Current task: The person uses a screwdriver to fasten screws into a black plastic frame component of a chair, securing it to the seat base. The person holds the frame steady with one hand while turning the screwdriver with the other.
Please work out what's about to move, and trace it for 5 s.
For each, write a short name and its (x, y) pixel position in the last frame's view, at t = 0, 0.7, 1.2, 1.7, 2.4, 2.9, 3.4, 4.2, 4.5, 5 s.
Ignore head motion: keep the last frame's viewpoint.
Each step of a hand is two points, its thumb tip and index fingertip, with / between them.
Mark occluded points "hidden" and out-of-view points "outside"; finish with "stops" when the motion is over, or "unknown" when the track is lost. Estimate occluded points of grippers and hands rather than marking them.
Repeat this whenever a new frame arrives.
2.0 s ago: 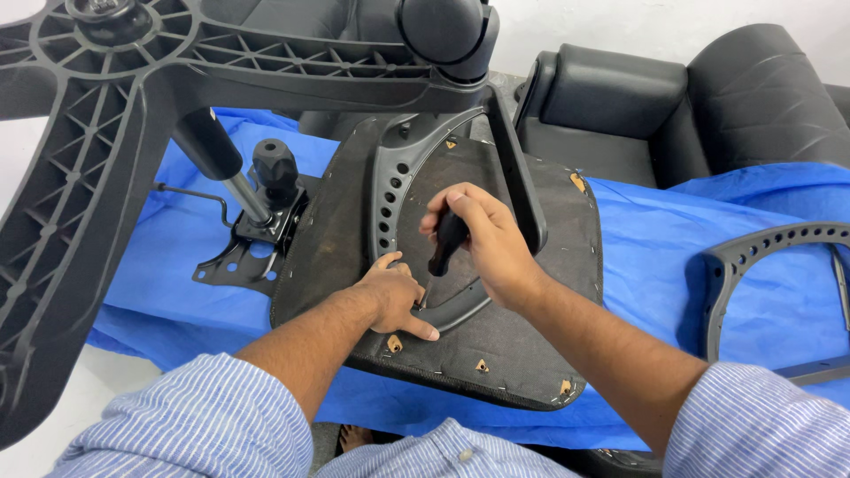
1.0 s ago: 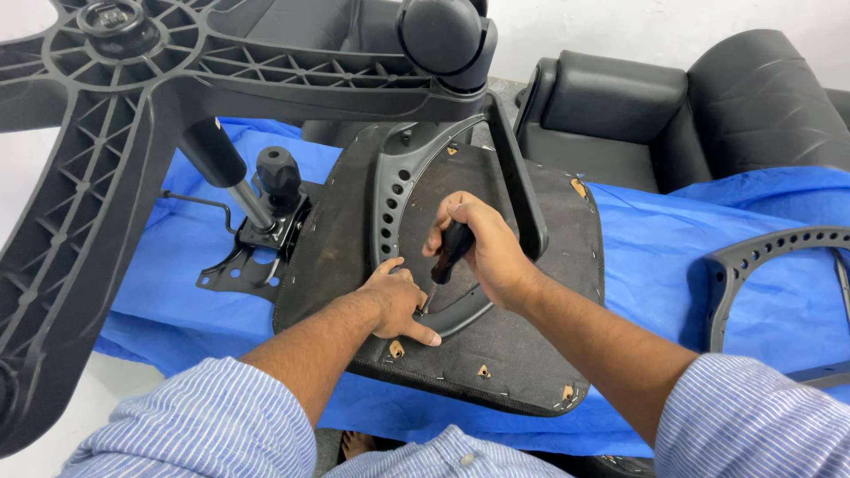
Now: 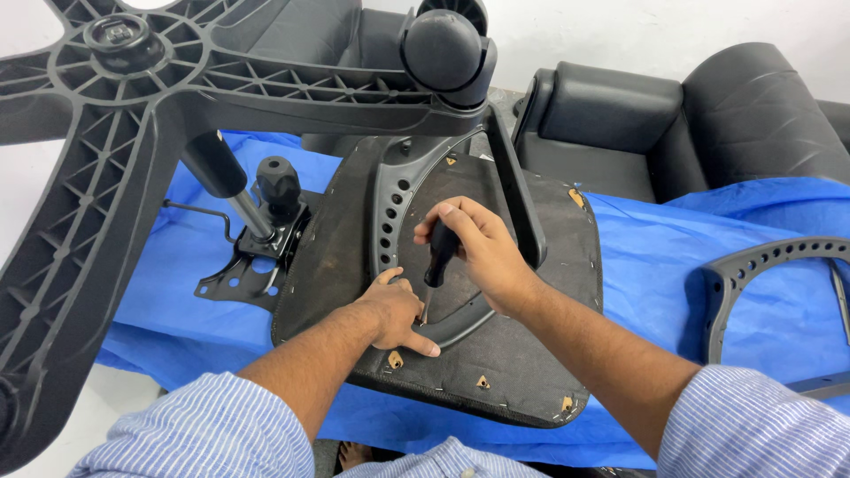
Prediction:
black-handled screwdriver: (438, 263) (433, 267) (435, 267) (437, 271) (437, 277) (450, 270) (444, 271) (443, 281) stops
left hand: (439, 358)/(413, 317) (439, 359)/(408, 323) (439, 359)/(405, 330) (440, 359)/(410, 325) (440, 361)/(408, 329) (441, 359)/(411, 328) (441, 363)/(413, 333) stops
right hand: (447, 205)/(429, 222) (433, 215)/(422, 230) (436, 218)/(421, 226) (441, 223)/(422, 230) (443, 231)/(430, 239) (466, 226)/(449, 224) (450, 226)/(435, 232) (439, 232)/(429, 251) (420, 253)/(442, 251) (448, 287)/(438, 264)

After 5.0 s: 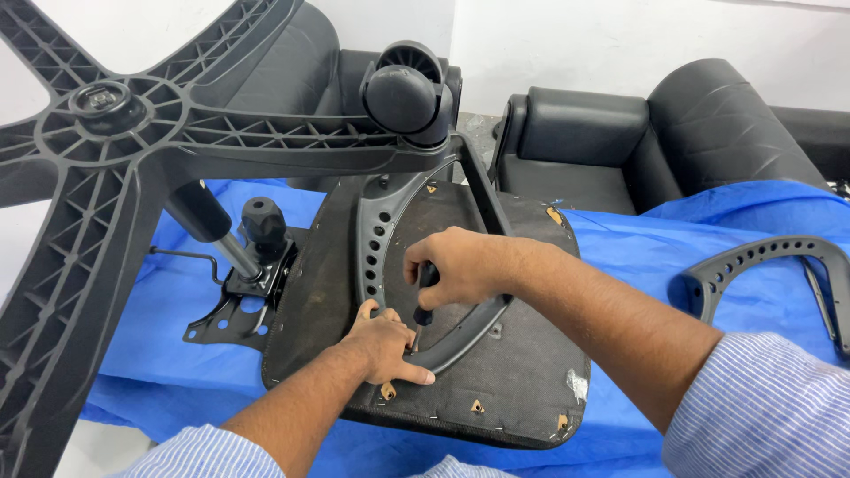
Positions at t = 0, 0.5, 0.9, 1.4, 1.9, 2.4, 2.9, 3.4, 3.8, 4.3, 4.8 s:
black-handled screwdriver: (425, 304) (430, 297) (427, 297) (425, 298) (425, 312) (420, 319) (441, 302) (450, 302) (451, 259) (440, 305) (394, 280)
left hand: (432, 385)/(404, 359) (427, 371)/(413, 347) (411, 357)/(411, 355) (408, 354)/(408, 353) (412, 354)/(410, 354) (415, 351)/(410, 351) (415, 348)/(407, 351) (414, 347)/(405, 348) (417, 347)/(405, 345) (418, 346)/(403, 340) (409, 378)/(406, 340)
right hand: (432, 306)/(421, 284) (436, 307)/(427, 287) (446, 306)/(431, 283) (416, 294)/(409, 267) (427, 306)/(410, 287) (395, 313)/(389, 274) (408, 290)/(407, 254) (412, 286)/(413, 249) (452, 220)/(469, 200) (468, 299)/(482, 282) (422, 371)/(423, 333)

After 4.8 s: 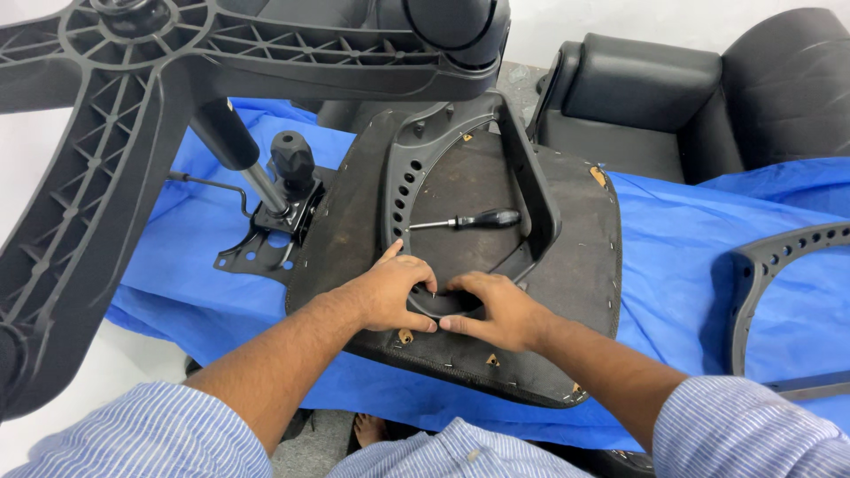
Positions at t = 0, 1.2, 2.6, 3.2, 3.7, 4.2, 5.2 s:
black-handled screwdriver: (473, 220) (473, 220) (473, 220) (419, 152) (445, 193) (446, 189) (485, 213)
left hand: (431, 330)/(430, 293) (411, 264)/(408, 262) (283, 211)/(292, 218) (387, 232)/(368, 233) (411, 251)/(372, 245) (408, 258)/(389, 257) (423, 258)/(410, 280)
right hand: (446, 325)/(449, 288) (417, 267)/(413, 266) (337, 218)/(342, 222) (434, 201)/(432, 180) (474, 214)/(462, 211) (467, 227)/(457, 212) (475, 234)/(484, 241)

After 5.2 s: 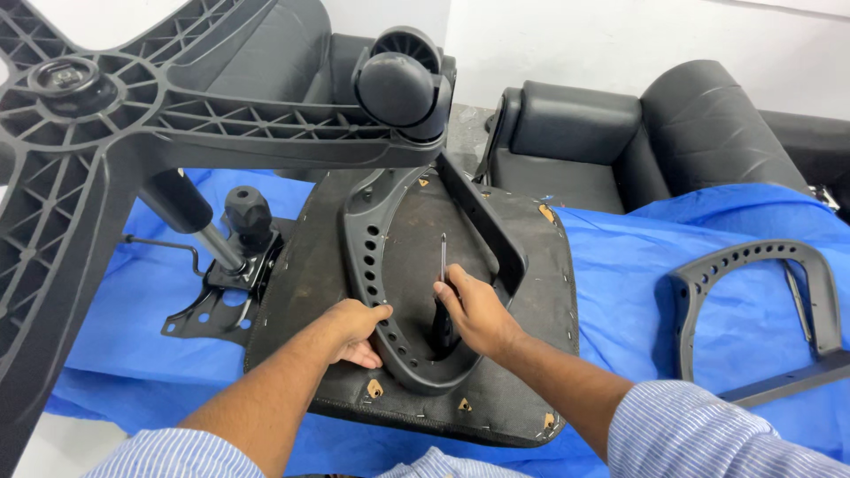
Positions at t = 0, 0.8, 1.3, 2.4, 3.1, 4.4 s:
black-handled screwdriver: (442, 285) (454, 274) (424, 277) (467, 241) (515, 261) (510, 282)
black plastic armrest frame with holes: (369, 281) (374, 281) (382, 290) (379, 295) (382, 296) (397, 313)
left hand: (388, 308)/(376, 331) (401, 311)/(355, 312) (406, 257)/(411, 260) (397, 299)/(382, 291) (377, 291)/(380, 267) (438, 359)/(433, 321)
right hand: (437, 285)/(446, 290) (445, 294)/(449, 274) (426, 302)/(429, 263) (482, 224)/(491, 216) (495, 225)/(507, 228) (482, 272)/(482, 260)

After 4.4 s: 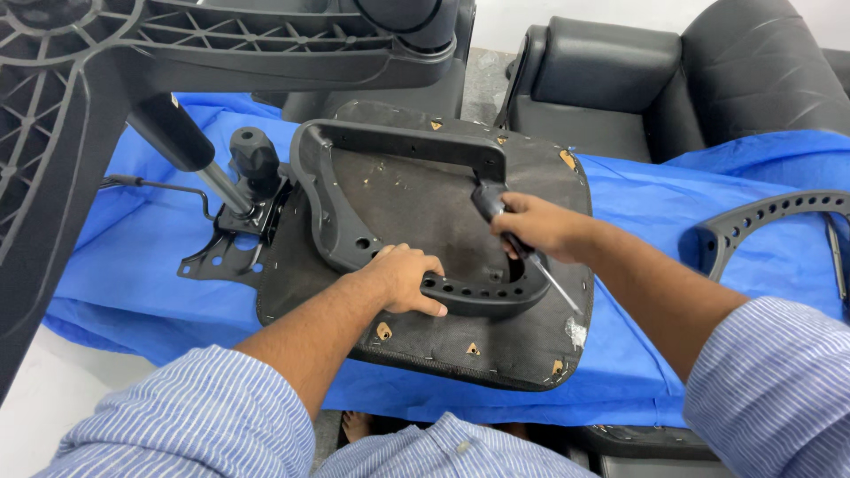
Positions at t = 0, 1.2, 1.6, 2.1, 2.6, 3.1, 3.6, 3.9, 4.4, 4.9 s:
black-handled screwdriver: (518, 239) (455, 214) (456, 217) (453, 220) (448, 221) (446, 223) (446, 226) (446, 223) (446, 228) (447, 231)
left hand: (440, 315)/(436, 277) (452, 318)/(435, 278) (451, 317)/(435, 278) (450, 320)/(435, 281) (451, 322)/(434, 284) (454, 288)/(443, 274) (448, 283)/(445, 275) (448, 284)/(445, 279) (457, 302)/(441, 290) (461, 331)/(426, 303)
right hand: (488, 228)/(490, 216) (441, 213)/(455, 190) (448, 219)/(448, 204) (439, 221)/(445, 209) (427, 220)/(436, 218) (430, 226)/(431, 220) (427, 229)/(432, 224) (426, 195)/(436, 188) (424, 202)/(434, 195) (431, 202)/(434, 201)

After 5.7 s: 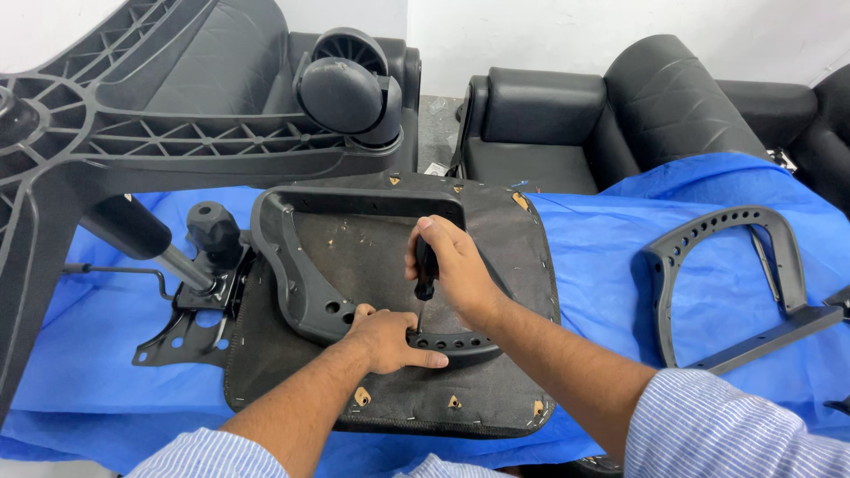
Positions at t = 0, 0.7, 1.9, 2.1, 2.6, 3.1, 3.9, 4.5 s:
right hand: (427, 222)/(415, 249) (408, 224)/(396, 249) (405, 233)/(399, 264) (398, 240)/(396, 261) (405, 230)/(391, 255) (401, 242)/(412, 246) (400, 263)/(409, 223) (397, 270)/(407, 213)

